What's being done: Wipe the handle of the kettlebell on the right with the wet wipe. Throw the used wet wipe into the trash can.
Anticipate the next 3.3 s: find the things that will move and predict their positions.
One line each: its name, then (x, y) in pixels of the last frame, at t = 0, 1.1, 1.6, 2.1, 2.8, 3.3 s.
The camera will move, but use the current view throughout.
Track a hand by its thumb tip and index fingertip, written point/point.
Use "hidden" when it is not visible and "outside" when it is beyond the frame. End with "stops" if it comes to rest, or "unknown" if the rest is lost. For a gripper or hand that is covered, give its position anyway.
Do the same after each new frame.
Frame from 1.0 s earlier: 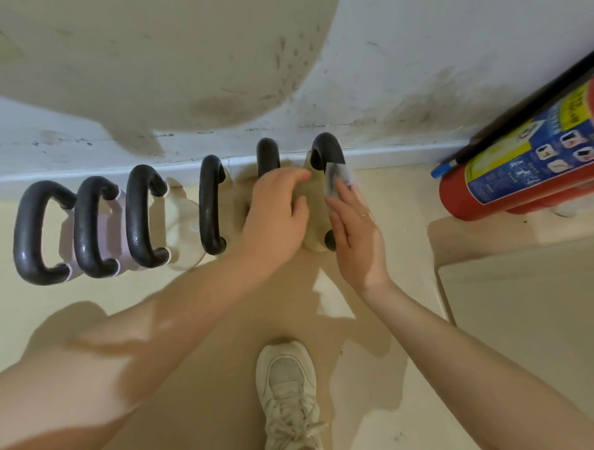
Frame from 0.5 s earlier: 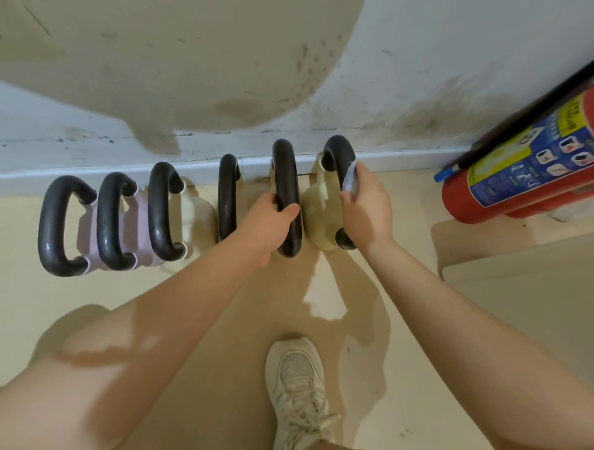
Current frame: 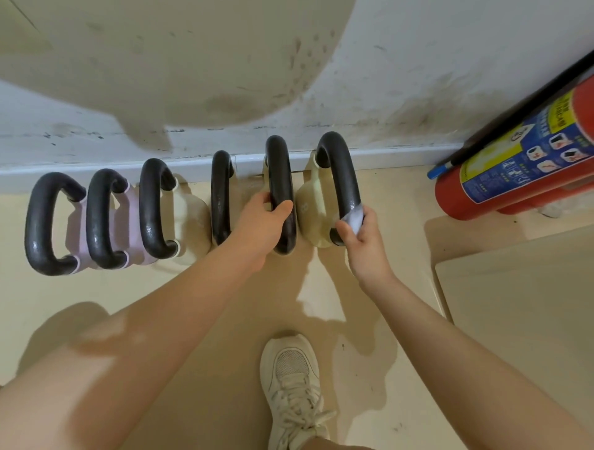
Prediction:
white wet wipe: (354, 219) (315, 240) (229, 161) (200, 168) (85, 235) (239, 278)
left hand: (290, 197)/(283, 190) (242, 210)/(245, 187) (228, 209)/(226, 226) (202, 212)/(201, 193) (65, 222)/(77, 217) (232, 268)/(251, 263)
right hand: (340, 221)/(348, 211) (322, 236)/(327, 236) (236, 165)/(237, 170) (210, 163)/(196, 165) (107, 228)/(85, 215) (249, 269)/(244, 269)

